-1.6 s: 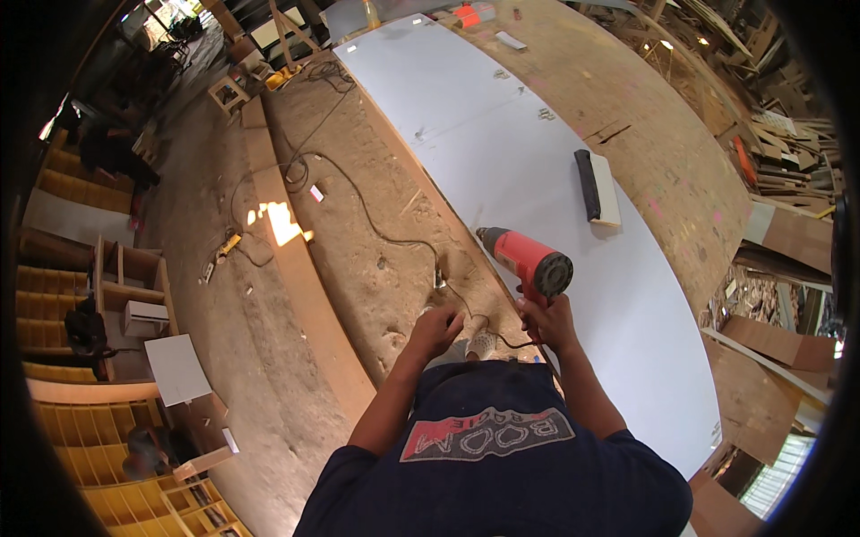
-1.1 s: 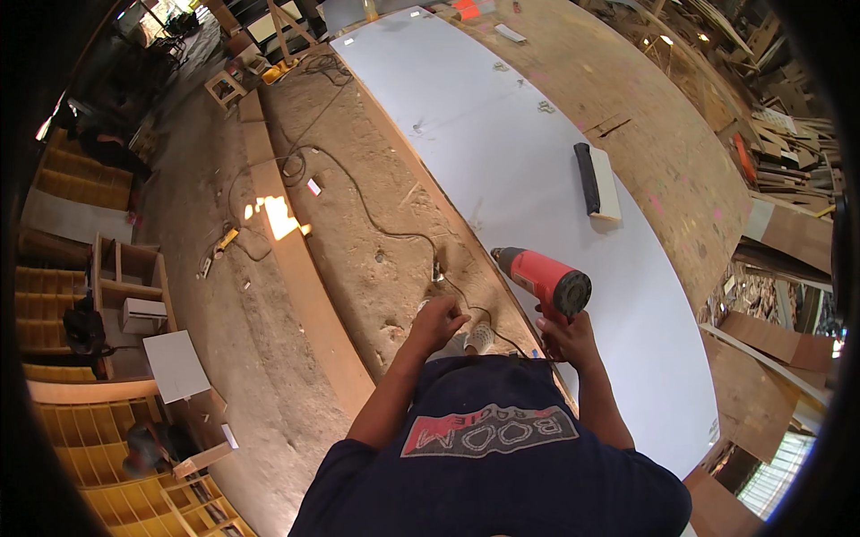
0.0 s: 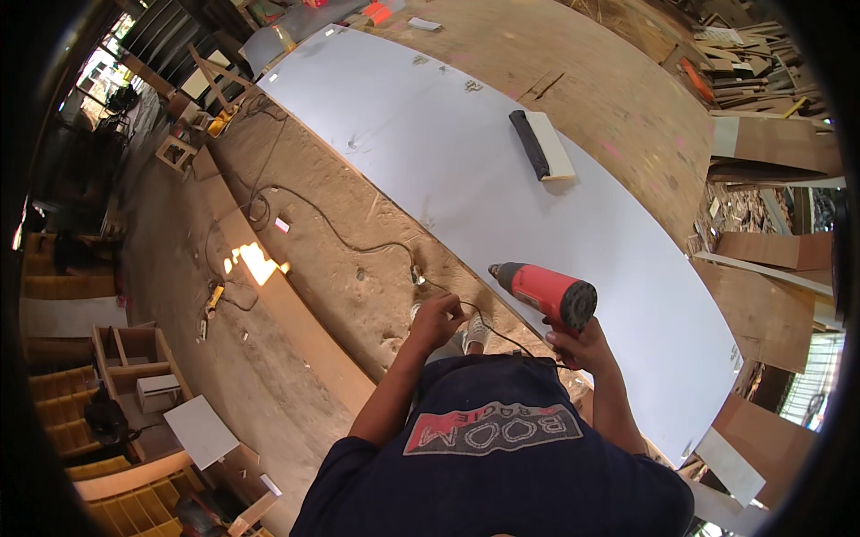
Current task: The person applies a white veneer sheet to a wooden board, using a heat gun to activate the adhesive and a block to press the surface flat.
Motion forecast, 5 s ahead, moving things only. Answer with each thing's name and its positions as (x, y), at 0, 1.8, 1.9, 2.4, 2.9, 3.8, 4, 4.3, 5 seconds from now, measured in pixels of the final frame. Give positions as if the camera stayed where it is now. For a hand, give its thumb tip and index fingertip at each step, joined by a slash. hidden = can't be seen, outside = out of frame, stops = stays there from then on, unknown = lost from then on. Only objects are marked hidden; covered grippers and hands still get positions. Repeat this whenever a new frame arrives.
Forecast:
red heat gun: (547, 293) (500, 259) (490, 248) (484, 234) (537, 195) (539, 180) (531, 189) (513, 203) (485, 213)
left hand: (467, 317)/(455, 315) (464, 331)/(456, 328) (460, 330)/(451, 328) (447, 325)/(444, 325) (446, 317)/(440, 321) (449, 336)/(447, 331) (449, 332)/(448, 328) (453, 333)/(446, 329) (450, 324)/(444, 324)
right hand: (547, 335)/(550, 324) (501, 304)/(511, 305) (492, 293)/(500, 293) (487, 276)/(490, 269) (528, 233)/(529, 232) (530, 213)/(531, 217) (524, 224)/(525, 227) (514, 242)/(514, 241) (489, 254)/(490, 250)

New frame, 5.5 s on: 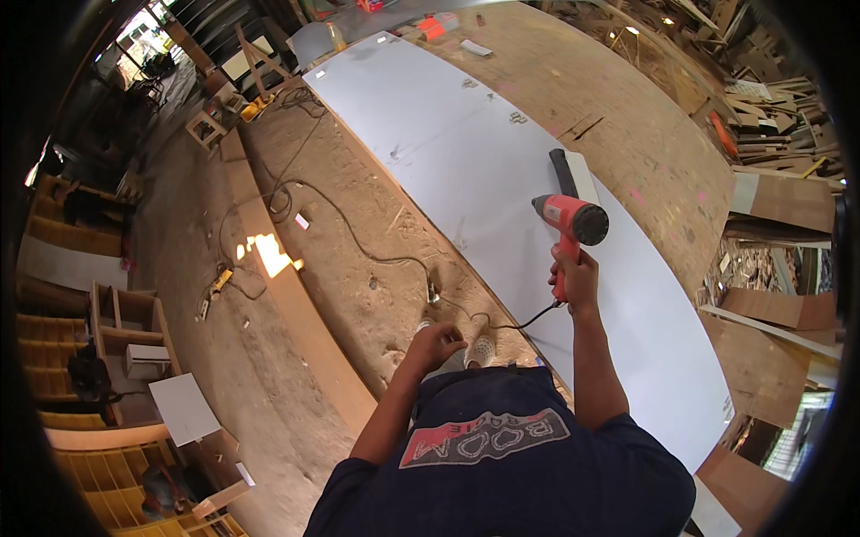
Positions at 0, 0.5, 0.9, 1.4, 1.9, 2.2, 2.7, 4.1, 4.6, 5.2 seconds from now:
red heat gun: (570, 219) (576, 212) (547, 235) (520, 288) (637, 318) (633, 313) stops
white wooden block with black cloth edge: (572, 176) (572, 176) (572, 176) (572, 176) (572, 176) (572, 176) (572, 176) (516, 223) (540, 168) (522, 197)
left hand: (465, 344)/(456, 341) (457, 328)/(452, 326) (453, 308)/(441, 307) (456, 317)/(447, 312) (471, 323)/(462, 316) (469, 317)/(457, 313) (474, 331)/(461, 330) (501, 214)/(514, 182) (549, 147)/(553, 142) (536, 181)/(533, 183)
right hand: (554, 249)/(554, 252) (558, 241)/(559, 243) (537, 267)/(537, 269) (496, 316)/(501, 321) (609, 329)/(632, 335) (610, 323)/(634, 331) (587, 217)/(605, 219) (497, 229)/(541, 203) (544, 166)/(555, 177) (526, 207)/(535, 212)

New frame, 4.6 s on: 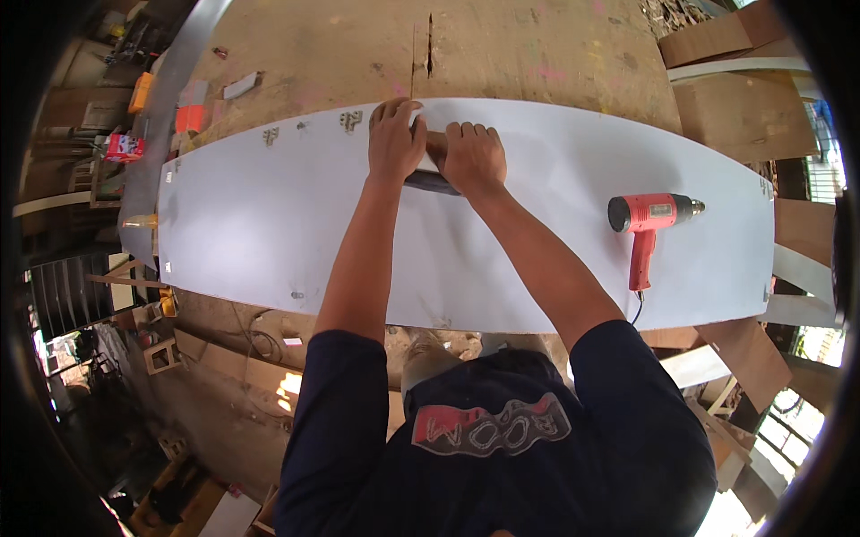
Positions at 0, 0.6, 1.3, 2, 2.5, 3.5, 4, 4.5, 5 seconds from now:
white wooden block with black cloth edge: (434, 154) (455, 214) (453, 195) (450, 155) (458, 250) (480, 189) (442, 277) (440, 276) (471, 221)
left hand: (419, 119)/(417, 106) (447, 180)/(444, 182) (446, 154)/(441, 162) (436, 115)/(434, 119) (459, 217)/(454, 218) (482, 149)/(476, 155) (457, 246)/(451, 246) (457, 244)/(451, 242) (488, 189)/(478, 191)
right hand: (434, 144)/(457, 142) (462, 211)/(476, 210) (463, 189)/(476, 185) (457, 146)/(470, 144) (469, 247)/(482, 249) (492, 187)/(505, 191) (452, 277)/(464, 286) (451, 275)/(463, 282) (487, 221)/(497, 234)

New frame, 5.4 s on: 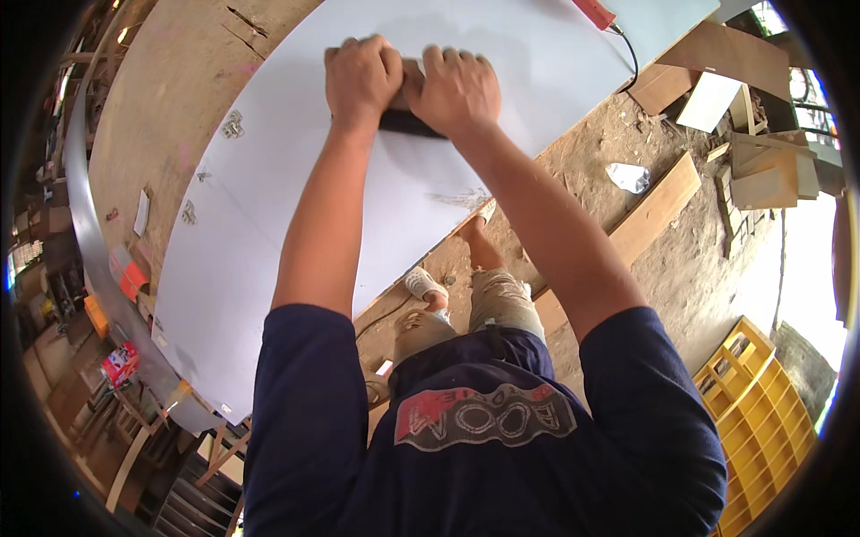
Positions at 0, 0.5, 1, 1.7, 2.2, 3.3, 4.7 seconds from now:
white wooden block with black cloth edge: (408, 97) (393, 85) (380, 57) (429, 252) (497, 307) (562, 258) (467, 118)
left hand: (388, 46)/(384, 60) (367, 37)/(365, 51) (351, 14)/(348, 25) (422, 165)/(415, 133) (448, 129)/(424, 73) (297, 107)/(270, 98) (315, 104)/(285, 88)
right hand: (417, 75)/(437, 73) (402, 62)/(419, 58) (386, 35)/(403, 30) (440, 242)/(469, 239) (520, 306)/(527, 308) (570, 280)/(569, 248) (404, 96)/(463, 78)

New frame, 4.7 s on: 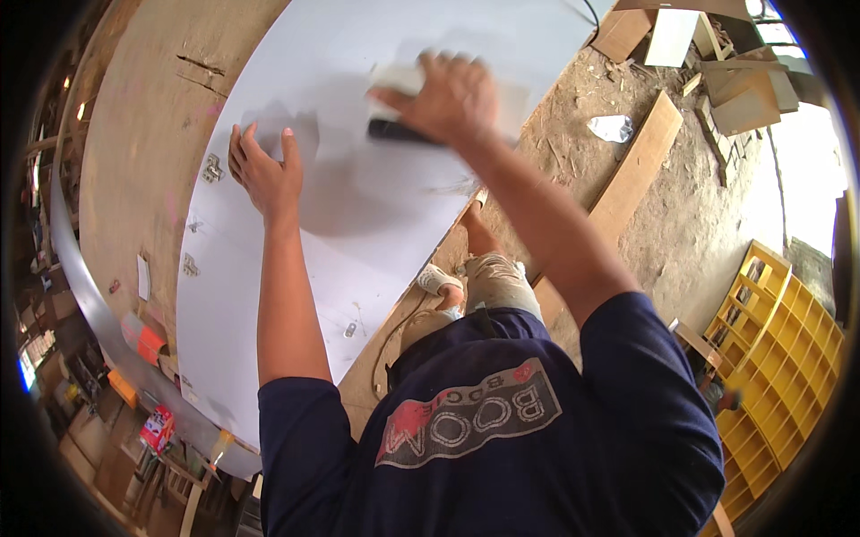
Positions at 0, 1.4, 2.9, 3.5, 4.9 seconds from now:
white wooden block with black cloth edge: (441, 107) (423, 171) (436, 118) (405, 33) (467, 106)
right hand: (374, 101)/(427, 69) (356, 171)/(401, 142) (429, 69)/(461, 89) (402, 46)/(368, 32) (482, 109)/(439, 97)

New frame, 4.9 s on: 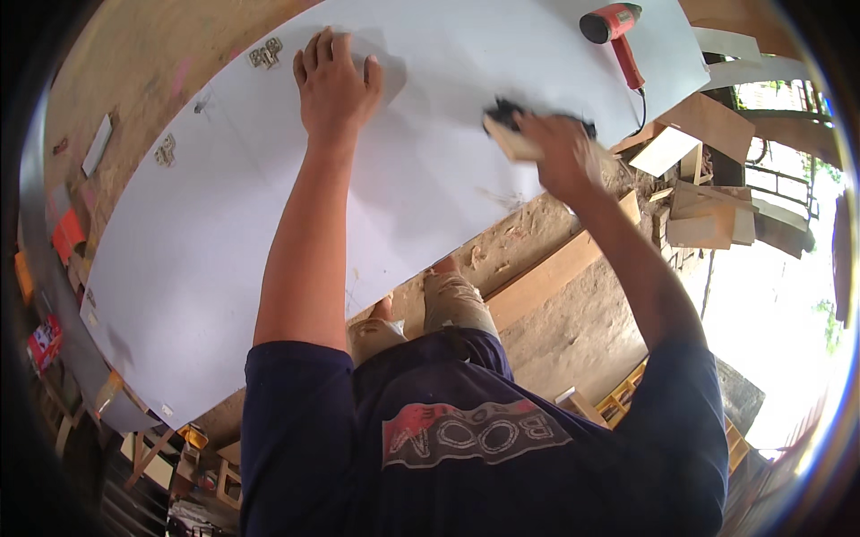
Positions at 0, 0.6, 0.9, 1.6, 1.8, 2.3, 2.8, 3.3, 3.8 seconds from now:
white wooden block with black cloth edge: (540, 140) (521, 67) (525, 76) (525, 104) (504, 41) (535, 204) (469, 58) (483, 127) (441, 14)
right hand: (549, 148)/(523, 120) (512, 73)/(487, 41) (522, 87)/(495, 56) (520, 112)/(496, 77) (493, 50)/(468, 17) (527, 209)/(519, 174) (437, 63)/(445, 38) (476, 152)/(489, 133) (443, 37)/(451, 31)

